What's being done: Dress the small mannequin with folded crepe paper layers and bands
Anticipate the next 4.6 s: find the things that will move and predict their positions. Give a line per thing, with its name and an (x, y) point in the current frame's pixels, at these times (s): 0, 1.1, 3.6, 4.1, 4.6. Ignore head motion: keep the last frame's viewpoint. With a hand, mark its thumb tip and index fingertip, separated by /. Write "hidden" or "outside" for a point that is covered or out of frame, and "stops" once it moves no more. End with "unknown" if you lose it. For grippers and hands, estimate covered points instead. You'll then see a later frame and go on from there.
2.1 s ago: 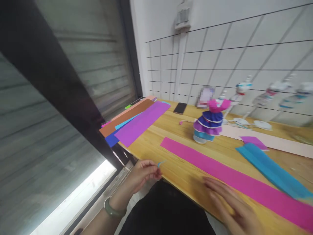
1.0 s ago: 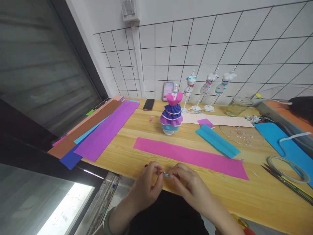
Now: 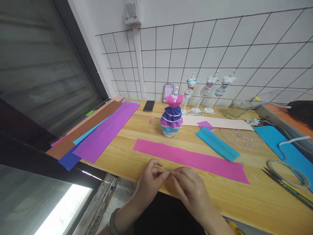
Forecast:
left hand: (168, 172)/(162, 168) (176, 183)/(175, 194) (150, 120)/(151, 121) (146, 122)/(149, 124) (148, 120)/(150, 118)

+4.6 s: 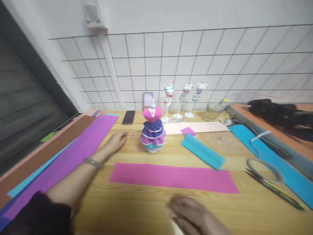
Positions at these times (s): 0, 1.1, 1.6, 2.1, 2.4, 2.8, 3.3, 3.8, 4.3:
short turquoise crepe paper with white edge: (202, 151) (205, 150) (222, 161) (216, 172) (204, 177) (200, 175) (200, 173) (198, 138) (184, 127)
left hand: (128, 137)/(131, 134) (128, 157)/(122, 164) (160, 167)/(157, 160) (190, 176)/(181, 156) (186, 173)/(175, 156) (182, 171)/(173, 155) (179, 171)/(175, 156) (179, 173)/(178, 161) (179, 178)/(184, 169)
right hand: (177, 220)/(166, 209) (217, 161)/(214, 163) (241, 162)/(235, 157) (238, 168)/(229, 160) (229, 174)/(219, 160) (226, 187)/(219, 162) (228, 179)/(223, 158) (218, 129)/(218, 125) (199, 136)/(199, 134)

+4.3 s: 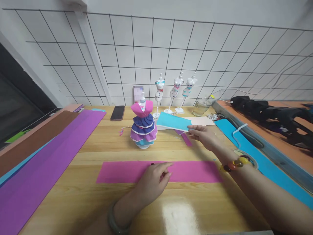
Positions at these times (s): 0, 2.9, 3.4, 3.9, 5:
short turquoise crepe paper with white edge: (174, 122) (174, 134) stops
pale pink crepe paper strip: (192, 121) (192, 121) (192, 121) hidden (200, 94)
long light blue crepe paper strip: (20, 166) (25, 159) (11, 168) (13, 165) (13, 165)
left hand: (169, 174)/(174, 164) (23, 165)/(20, 170) (24, 152)/(23, 152) (110, 158)/(114, 156) (130, 178)/(137, 175)

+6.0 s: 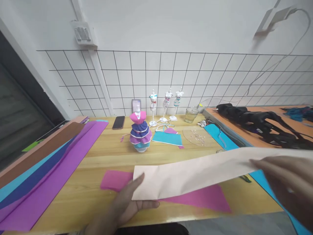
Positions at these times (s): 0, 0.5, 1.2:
pale pink crepe paper strip: (215, 167) (194, 178) (170, 170)
left hand: (146, 172)/(155, 175) (136, 170)/(139, 169) (119, 166)/(125, 165)
right hand: (261, 172)/(253, 163) (218, 200)/(205, 188) (191, 193)/(188, 183)

